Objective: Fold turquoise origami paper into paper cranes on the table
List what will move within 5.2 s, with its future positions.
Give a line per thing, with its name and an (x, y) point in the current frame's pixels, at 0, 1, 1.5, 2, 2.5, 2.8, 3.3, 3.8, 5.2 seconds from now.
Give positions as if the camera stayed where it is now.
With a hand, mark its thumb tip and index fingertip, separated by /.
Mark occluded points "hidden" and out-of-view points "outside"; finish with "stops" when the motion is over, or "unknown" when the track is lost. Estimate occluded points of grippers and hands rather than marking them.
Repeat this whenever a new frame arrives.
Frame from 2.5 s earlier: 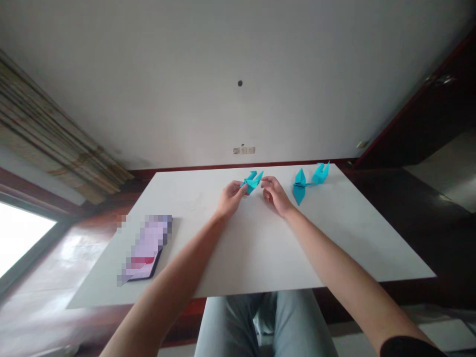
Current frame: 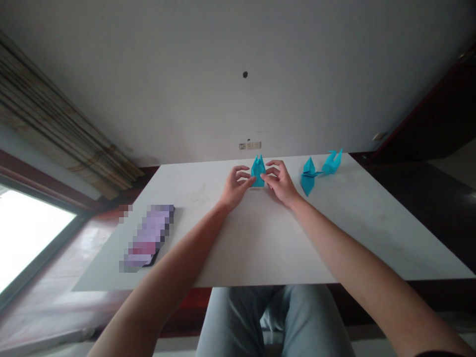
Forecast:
turquoise origami paper crane: (258, 173) (255, 171) (256, 171) (257, 176) (258, 176) (258, 175) (253, 174) (261, 166) (241, 169)
left hand: (258, 178)/(248, 170) (257, 176)/(247, 175) (263, 183)/(254, 180) (255, 173)/(252, 175) (254, 173)/(252, 177) (258, 177)/(251, 176) (241, 168)/(231, 169) (260, 177)/(259, 174) (239, 162)/(235, 169)
right hand: (259, 175)/(267, 167) (259, 175)/(266, 169) (258, 176)/(261, 177) (259, 174)/(261, 177) (258, 176)/(261, 178) (256, 181)/(262, 178) (258, 179)/(263, 173) (263, 169)/(267, 171) (267, 174)/(266, 168)

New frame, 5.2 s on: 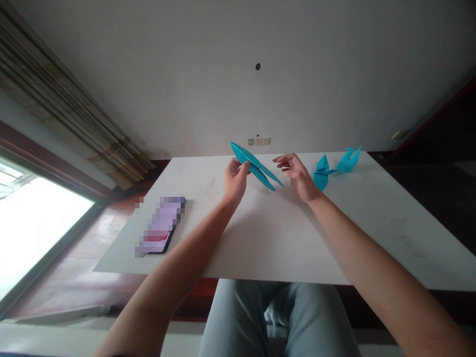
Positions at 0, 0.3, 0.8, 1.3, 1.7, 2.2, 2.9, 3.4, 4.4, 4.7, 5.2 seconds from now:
turquoise origami paper crane: (253, 165) (270, 177) (271, 171) (272, 161) (275, 155) (277, 158) (270, 165) (265, 166) (272, 167) stops
left hand: (251, 157)/(246, 164) (270, 170)/(260, 171) (267, 166)/(260, 170) (270, 169)/(264, 173) (282, 183)/(269, 183) (275, 176)/(260, 171) (274, 173)/(259, 178) (265, 167)/(252, 176) (267, 168)/(254, 172) (266, 168)/(253, 162) (270, 174)/(260, 165)
right hand: (280, 171)/(279, 164) (270, 173)/(274, 168) (267, 177)/(275, 175) (268, 175)/(274, 174) (275, 165)/(282, 166) (273, 169)/(280, 165) (270, 171)/(279, 169) (272, 169)/(273, 172) (276, 170)/(280, 170) (274, 168)/(281, 166) (273, 168)/(278, 157)

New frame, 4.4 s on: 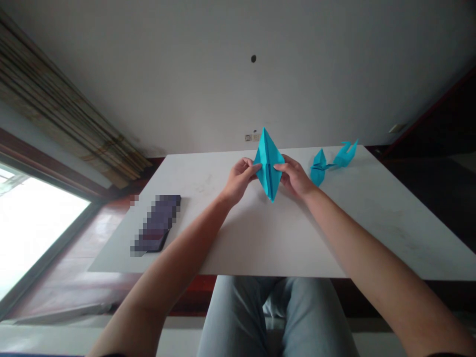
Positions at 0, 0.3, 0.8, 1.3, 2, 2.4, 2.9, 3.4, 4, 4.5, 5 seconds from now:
turquoise origami paper crane: (268, 163) (266, 161) (265, 163) (263, 168) (266, 164) (258, 165) (253, 158) (260, 156) (258, 159) (259, 160) (270, 153)
left hand: (262, 163)/(250, 168) (261, 163)/(248, 158) (266, 170)/(256, 160) (259, 168)/(250, 161) (257, 159)/(251, 159) (246, 152)/(242, 153) (239, 151)/(235, 153) (266, 165)/(249, 151) (262, 164)/(255, 158) (258, 163)/(252, 160) (277, 179)/(260, 148)
right hand: (272, 165)/(276, 165) (270, 163)/(277, 161) (269, 163)/(274, 152) (265, 169)/(268, 159) (277, 153)/(268, 155) (260, 183)/(264, 157) (277, 155)/(281, 153) (270, 162)/(275, 151) (269, 167)/(271, 152) (274, 162)/(272, 158) (271, 165)/(280, 162)

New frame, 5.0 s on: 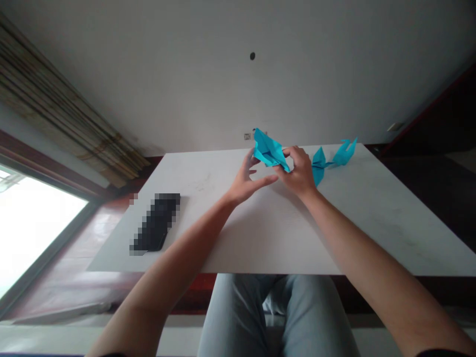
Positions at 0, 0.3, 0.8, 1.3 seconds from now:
turquoise origami paper crane: (269, 152) (268, 154) (259, 148) (257, 154)
left hand: (277, 178)/(260, 147) (272, 174)/(254, 147) (257, 156)/(246, 144) (257, 155)/(248, 145)
right hand: (271, 163)/(279, 160) (270, 160)/(279, 165) (261, 170)/(266, 162) (262, 168)/(268, 158)

